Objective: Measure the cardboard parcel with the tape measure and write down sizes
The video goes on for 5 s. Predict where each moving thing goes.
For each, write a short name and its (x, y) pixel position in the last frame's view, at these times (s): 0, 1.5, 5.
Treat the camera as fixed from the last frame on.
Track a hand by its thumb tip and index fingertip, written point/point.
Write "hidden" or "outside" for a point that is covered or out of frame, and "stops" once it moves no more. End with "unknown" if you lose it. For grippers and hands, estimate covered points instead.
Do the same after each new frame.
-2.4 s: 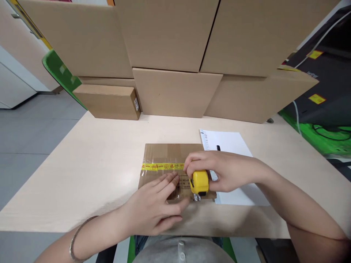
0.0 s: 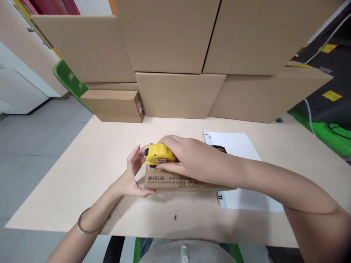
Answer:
cardboard parcel with yellow tape: (188, 174) (190, 168) (179, 174)
yellow tape measure: (160, 154) hidden (174, 166)
left hand: (156, 193)/(138, 147) (156, 191)/(156, 163) (151, 150)/(156, 148)

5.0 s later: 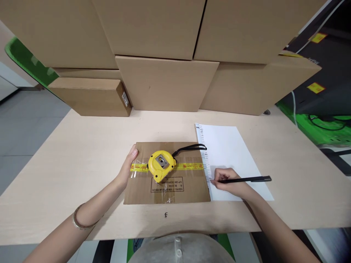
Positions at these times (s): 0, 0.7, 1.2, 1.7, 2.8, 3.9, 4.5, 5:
yellow tape measure: (161, 165) (161, 165) (161, 165) (155, 166) (222, 162) (196, 193) (184, 129) (196, 187)
black pen: (245, 180) (239, 168) (216, 162) (216, 153) stops
right hand: (208, 181)/(221, 184) (211, 174)/(224, 181) (212, 151)/(216, 160) (148, 183)/(149, 154) (214, 172)/(221, 166) (199, 195)/(187, 196) (189, 131)/(177, 128) (206, 189)/(189, 189)

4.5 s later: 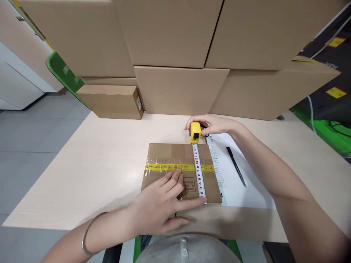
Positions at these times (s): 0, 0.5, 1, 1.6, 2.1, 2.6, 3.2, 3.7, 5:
cardboard parcel with yellow tape: (180, 172) (180, 172) (181, 171) (193, 168) (193, 168) (192, 166) (185, 179) (179, 171) (180, 169)
yellow tape measure: (195, 131) (207, 187) (226, 157) (199, 142) (192, 154) (258, 155) (159, 144) (174, 173) (174, 174)
black pen: (236, 166) (236, 166) (236, 166) (236, 166) (236, 166) (236, 166) (236, 166) (236, 166) (252, 166)
left hand: (191, 224)/(205, 198) (193, 242)/(197, 199) (151, 152)/(155, 145) (163, 193)/(149, 155) (162, 194)/(156, 161) (161, 192)/(155, 158) (152, 178)/(148, 146) (150, 148)/(152, 149) unknown
right hand: (200, 133)/(189, 130) (217, 189)/(201, 188) (225, 156)/(226, 158) (193, 157)/(193, 140) (191, 166)/(190, 155) (253, 167)/(249, 156) (156, 159)/(151, 139) (166, 172)/(166, 164) (219, 167)/(230, 168)

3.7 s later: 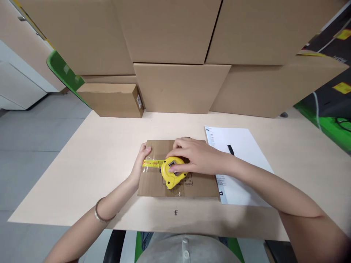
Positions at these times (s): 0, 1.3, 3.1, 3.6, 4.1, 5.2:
black pen: (231, 151) (254, 165) (251, 164) (252, 163) (225, 152) (220, 156)
right hand: (165, 170)/(165, 162) (220, 165)/(231, 167) (218, 166)/(231, 169) (217, 166)/(232, 168) (221, 159)/(235, 172) (169, 179)/(171, 155)

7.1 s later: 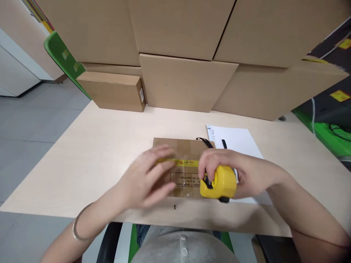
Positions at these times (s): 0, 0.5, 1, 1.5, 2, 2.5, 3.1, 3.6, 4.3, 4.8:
cardboard parcel with yellow tape: (185, 167) (185, 167) (185, 167) (185, 167) (185, 166) (191, 161) (193, 166) (195, 158) (194, 159) (179, 169)
yellow tape measure: (219, 183) (210, 174) (200, 127) (206, 143) (235, 161) (257, 147) (162, 140) (250, 150) (196, 143) (181, 143)
left hand: (173, 182)/(177, 164) (196, 226)/(201, 204) (197, 227)/(209, 197) (201, 244)/(207, 203) (152, 152)/(149, 142) (159, 160)/(159, 128) (157, 182)/(149, 138) (159, 181)/(161, 148) (158, 180)/(151, 139) (149, 145)/(154, 135)
right hand: (214, 192)/(211, 183) (213, 177)/(204, 181) (204, 131)/(195, 128) (211, 148)/(201, 148) (232, 171)/(224, 161) (259, 147)/(252, 158) (160, 153)/(167, 144) (245, 161)/(245, 154) (196, 153)/(189, 137) (176, 155)/(167, 128)

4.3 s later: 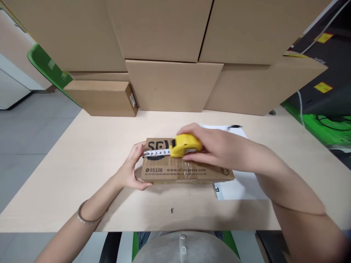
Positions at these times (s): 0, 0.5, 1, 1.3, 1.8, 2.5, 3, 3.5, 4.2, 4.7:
cardboard parcel with yellow tape: (186, 161) (172, 172) (176, 173) stops
yellow tape measure: (186, 145) (169, 148) (175, 174) stops
black pen: (223, 157) (223, 157) (223, 157) (223, 157) (234, 127) (234, 133) (234, 134) (232, 136) (220, 130) (214, 139)
left hand: (152, 186)/(140, 145) (140, 152)/(146, 140) (145, 151)/(152, 145) (147, 150)/(152, 147) (146, 151)/(152, 146) (146, 150)/(152, 146) (145, 151)/(151, 146) (146, 151)/(152, 147) (146, 150)/(152, 145) (144, 151)/(155, 152)
right hand: (185, 157)/(178, 140) (162, 162)/(154, 134) (177, 170)/(175, 158) (220, 147)/(233, 157) (218, 138)/(225, 146) (208, 145)/(218, 149) (208, 145)/(217, 149) (207, 146)/(216, 151) (212, 139)/(221, 148) (212, 136)/(215, 143)

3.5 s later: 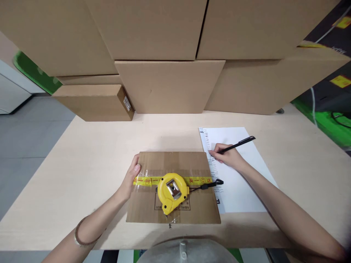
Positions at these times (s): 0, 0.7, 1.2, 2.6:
yellow tape measure: (173, 192) (173, 192) (173, 192) (234, 174)
black pen: (235, 145) (221, 137) (214, 150) (213, 151)
left hand: (140, 162)/(147, 155) (140, 162)/(148, 154) (136, 165)/(150, 164) (138, 174)/(149, 162)
right hand: (207, 152)/(218, 157) (213, 144)/(222, 154) (213, 142)/(216, 150) (229, 186)/(227, 175)

